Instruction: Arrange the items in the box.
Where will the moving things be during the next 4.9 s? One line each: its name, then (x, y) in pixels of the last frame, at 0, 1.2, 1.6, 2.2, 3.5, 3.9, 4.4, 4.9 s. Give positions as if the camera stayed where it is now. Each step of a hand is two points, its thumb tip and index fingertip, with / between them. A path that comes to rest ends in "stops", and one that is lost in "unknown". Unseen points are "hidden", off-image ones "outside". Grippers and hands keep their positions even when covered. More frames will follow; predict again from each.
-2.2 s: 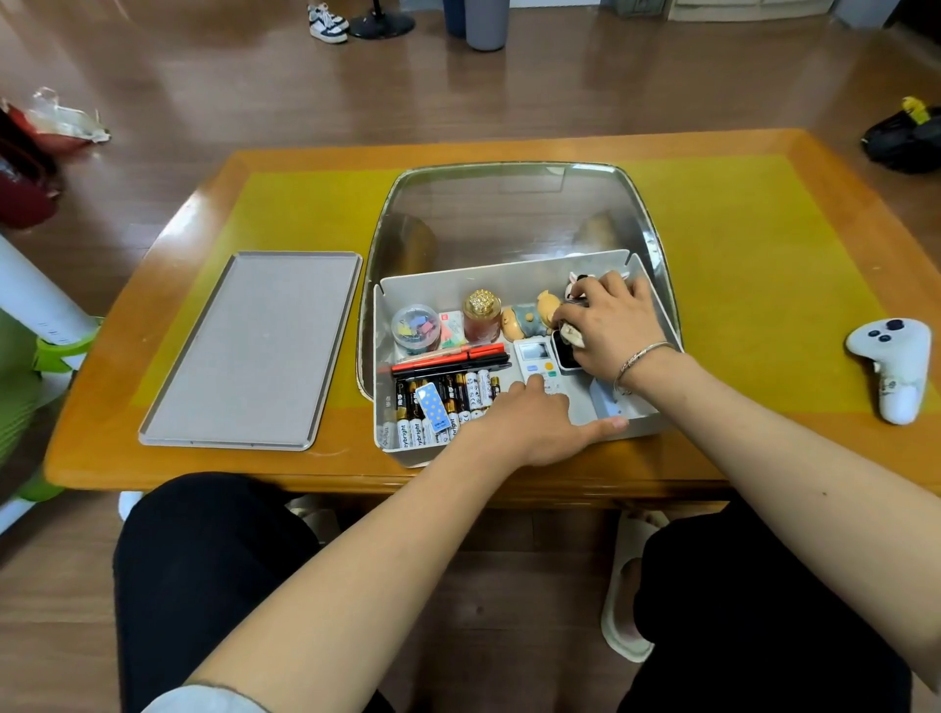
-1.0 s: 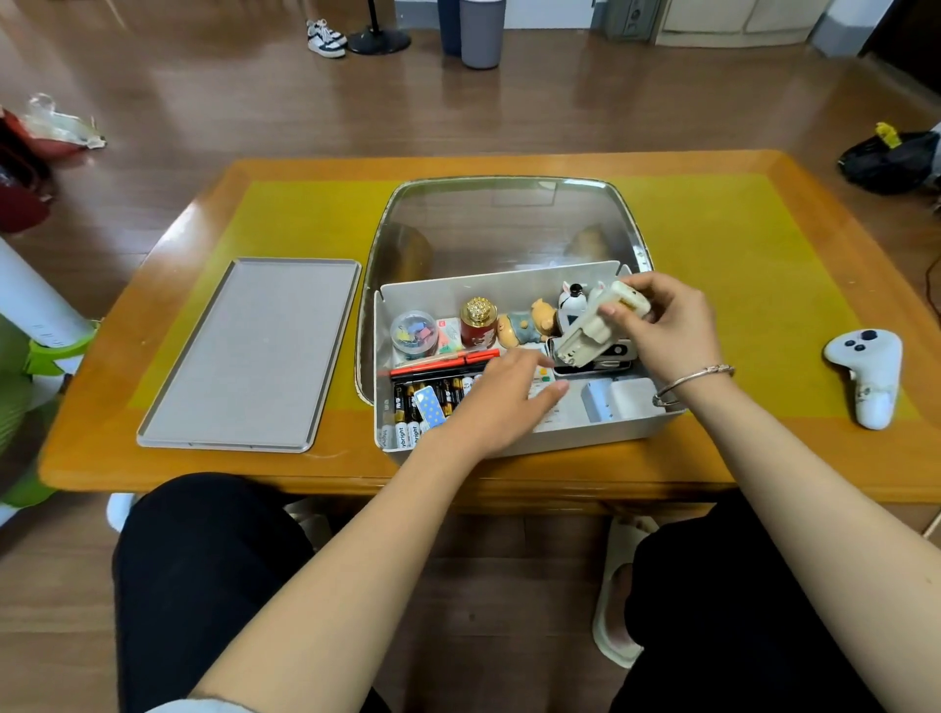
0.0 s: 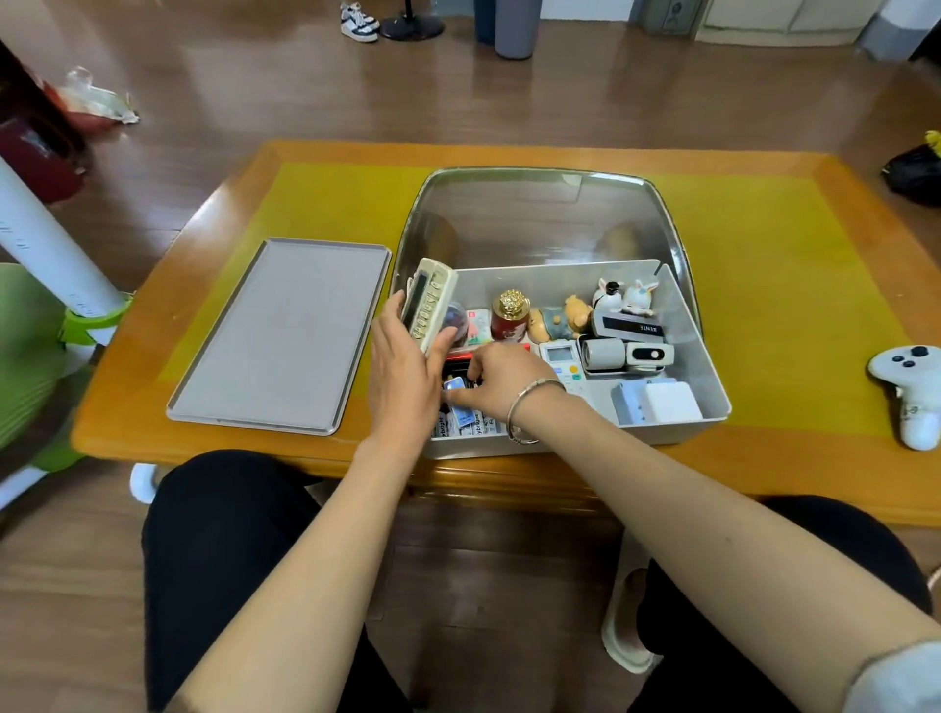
cream digital timer with buttons: (428, 303) (457, 314) (539, 312) (537, 373) (542, 381) (536, 384) (539, 386) (545, 387)
small blue patterned box: (460, 400) (661, 304) (662, 320) stops
black pen: (516, 358) (516, 358) (516, 358) (516, 358) (516, 358) (509, 359) (502, 336) (498, 348)
red pen: (460, 356) (460, 356) (460, 356) (460, 356) (460, 356) (506, 347) (494, 359) (494, 359)
left hand: (450, 324)/(401, 291) (466, 337)/(424, 308) (541, 342)/(509, 315) (512, 354)/(498, 362) (472, 356)/(479, 336) (470, 352)/(477, 341) (471, 342)/(465, 330) (465, 338)/(466, 329)
right hand: (440, 391)/(477, 391) (660, 309)/(661, 283) (557, 308)/(553, 296) (578, 370)/(567, 359) (504, 392)/(537, 365) (515, 401)/(542, 385) (514, 402)/(554, 390) (517, 381)/(554, 379)

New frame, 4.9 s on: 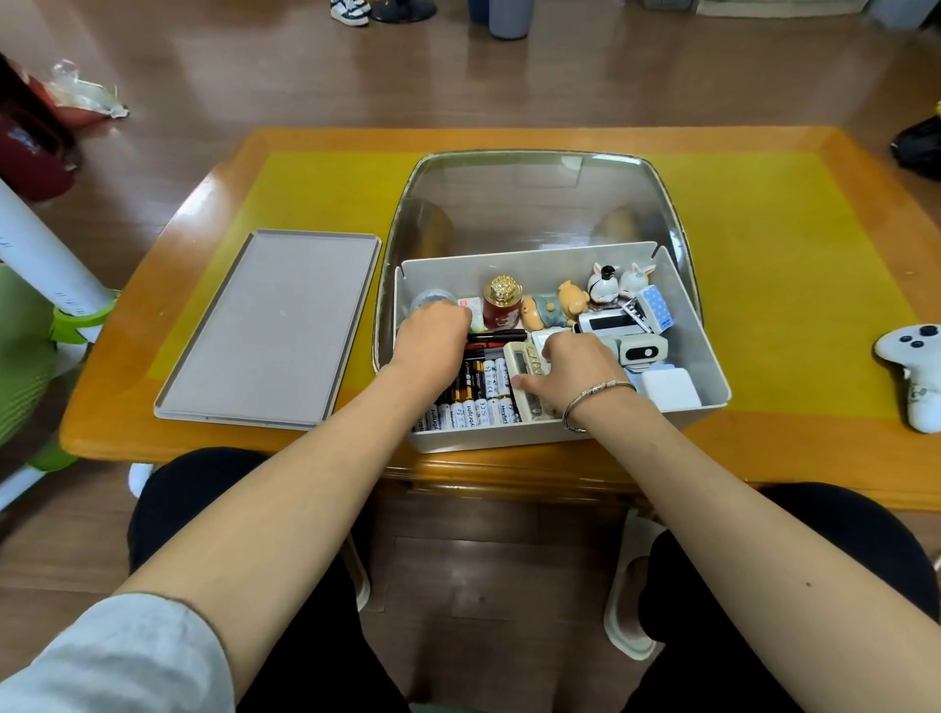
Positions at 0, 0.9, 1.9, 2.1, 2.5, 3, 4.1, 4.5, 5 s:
small blue patterned box: (654, 307) (654, 307) (654, 307) (654, 307) (655, 307) (656, 307) (615, 390) stops
grey and white pocket microscope: (629, 350) (629, 350) (607, 351) (605, 346) (589, 314) (505, 305) (501, 334) stops
black pen: (482, 338) (425, 343) stops
left hand: (456, 328)/(458, 318) (506, 344)/(518, 340) (528, 365)/(528, 347) (524, 364)/(529, 350) (607, 350)/(585, 303) (524, 305)/(497, 300) (521, 340)/(488, 325) stops
right hand: (510, 371)/(549, 369) (599, 377)/(578, 378) (592, 374)/(584, 332) (595, 357)/(590, 336) (589, 320)/(595, 281) (659, 291)/(666, 291) (585, 370)/(613, 366) (595, 379)/(607, 364) (599, 402)/(603, 380)

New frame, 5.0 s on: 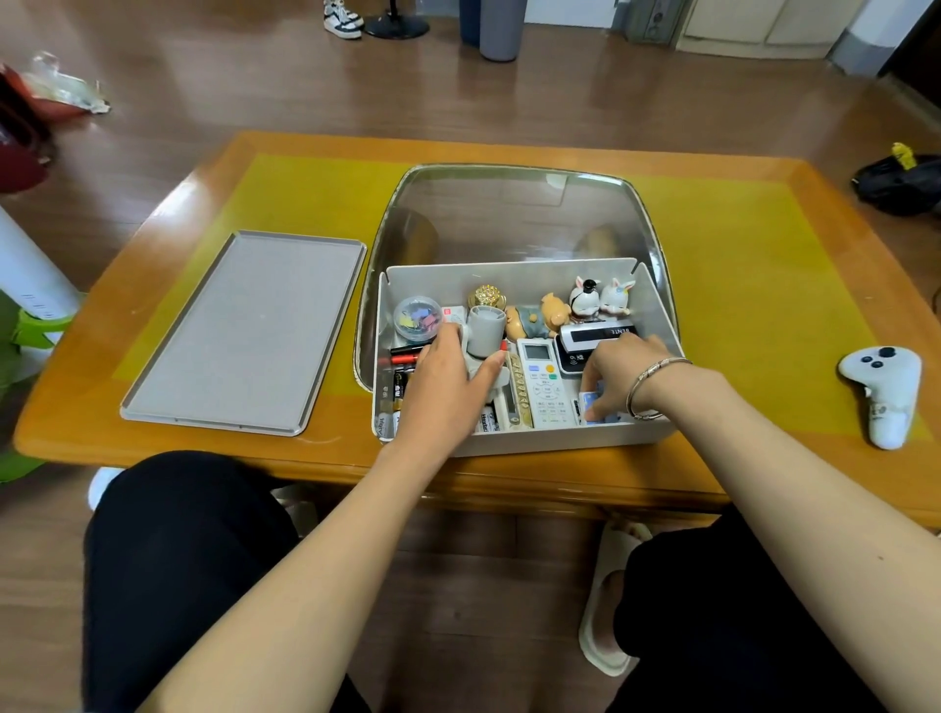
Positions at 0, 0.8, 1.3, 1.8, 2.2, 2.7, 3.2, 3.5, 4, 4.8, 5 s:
grey and white pocket microscope: (485, 344) (469, 338) (471, 341) (471, 341) (471, 341) (471, 340) (472, 340) (472, 341) (474, 344) (483, 338) (512, 340)
black and white stapler: (595, 335) (593, 336) (590, 345) (591, 346) (604, 317) (600, 361) (602, 365) (592, 378) (587, 386) hidden hidden
left hand: (504, 350)/(472, 337) (487, 340)/(458, 322) (488, 343)/(459, 320) (488, 341)/(458, 317) (488, 343)/(459, 320) (490, 344)/(460, 324) (490, 343)/(460, 324) (490, 343)/(460, 321) (499, 349)/(470, 316) (460, 317)/(453, 317) (495, 354)/(484, 318)
right hand: (578, 413)/(583, 391) (611, 330)/(597, 307) (588, 346)/(582, 337) (586, 366)/(592, 341) (606, 308)/(614, 296) (607, 363)/(594, 344) (623, 359)/(607, 353) (617, 359)/(593, 358) (573, 374)/(579, 370) (507, 345)/(499, 344) (529, 372)/(534, 335)

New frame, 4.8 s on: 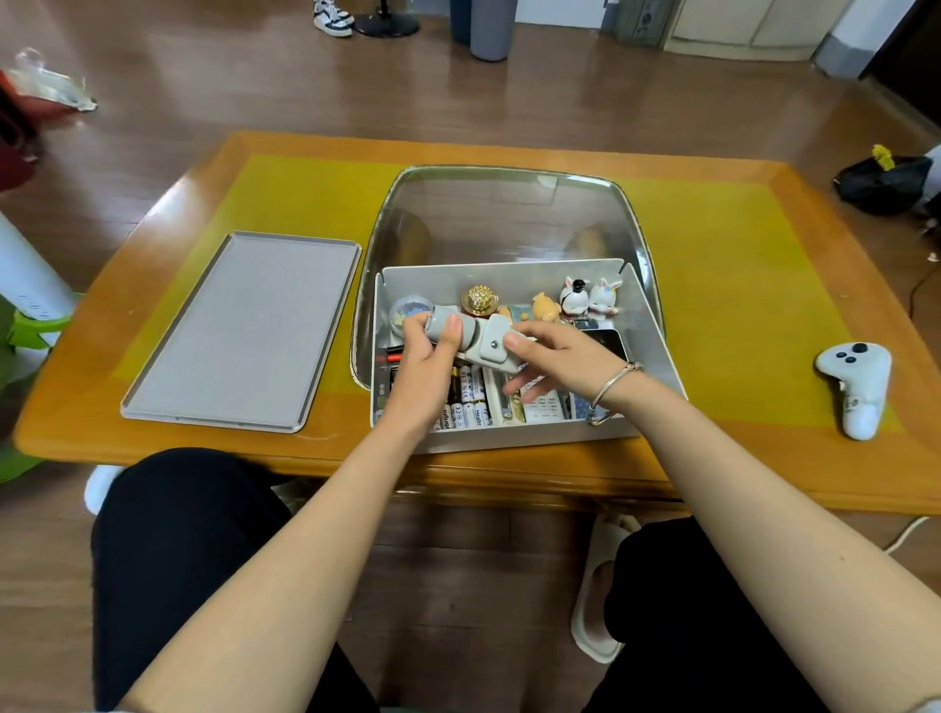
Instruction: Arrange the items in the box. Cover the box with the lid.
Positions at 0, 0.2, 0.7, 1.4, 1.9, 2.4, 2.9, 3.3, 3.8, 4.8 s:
grey and white pocket microscope: (476, 337) (504, 339) (524, 344) (579, 316) (586, 337) stops
flat grey box lid: (250, 331) (250, 331) (250, 331) (250, 331) (250, 331) (250, 331) (250, 331) (244, 331) (276, 233) (550, 163)
left hand: (455, 316)/(448, 317) (489, 351)/(477, 317) (504, 364)/(490, 328) (520, 335)/(507, 312) (394, 344)/(383, 292) (385, 358)/(365, 296) (341, 332)/(330, 330) (325, 372)/(321, 337) (265, 242)/(269, 214) (452, 38)/(470, 8)
right hand: (500, 343)/(492, 342) (521, 368)/(525, 333) (547, 369)/(539, 320) (590, 345)/(596, 297) (619, 342)/(597, 318) (618, 345)/(586, 317) (593, 366)/(601, 315) (581, 355)/(601, 322) (587, 363)/(610, 315) (726, 169)/(693, 208)

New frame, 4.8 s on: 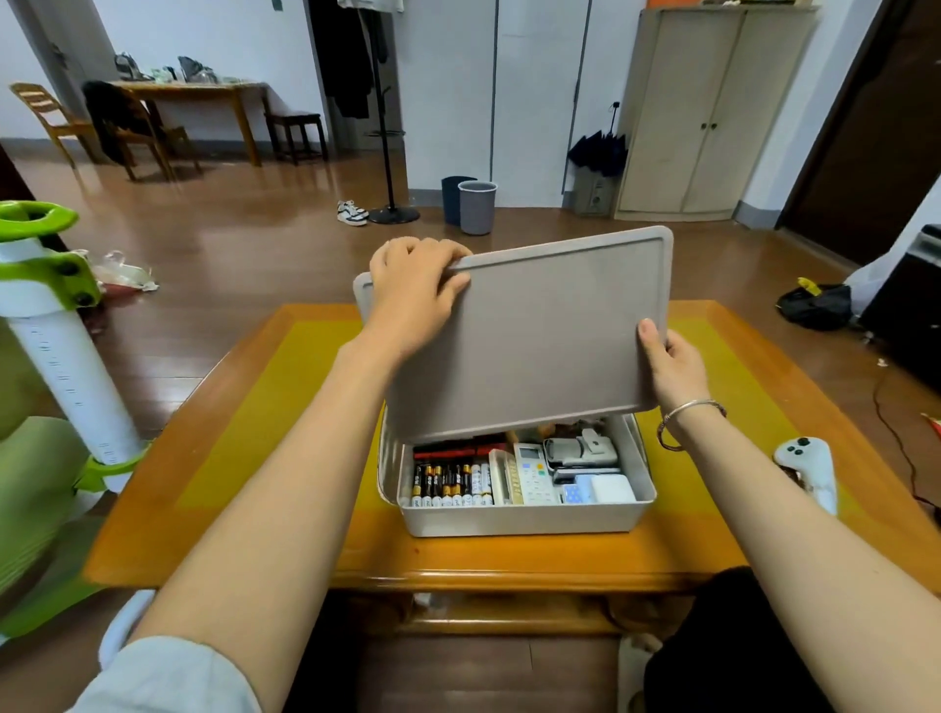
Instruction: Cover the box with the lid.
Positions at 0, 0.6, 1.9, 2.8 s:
grey storage box: (522, 478) (522, 478) (526, 485) (525, 435)
flat grey box lid: (522, 332) (525, 401) (519, 443) (521, 397)
left hand: (459, 267)/(468, 252) (410, 387)/(395, 386) (419, 434)/(394, 426) (446, 391)/(432, 377)
right hand: (641, 323)/(627, 347) (631, 399)/(635, 400) (616, 443)/(633, 431) (614, 404)/(617, 390)

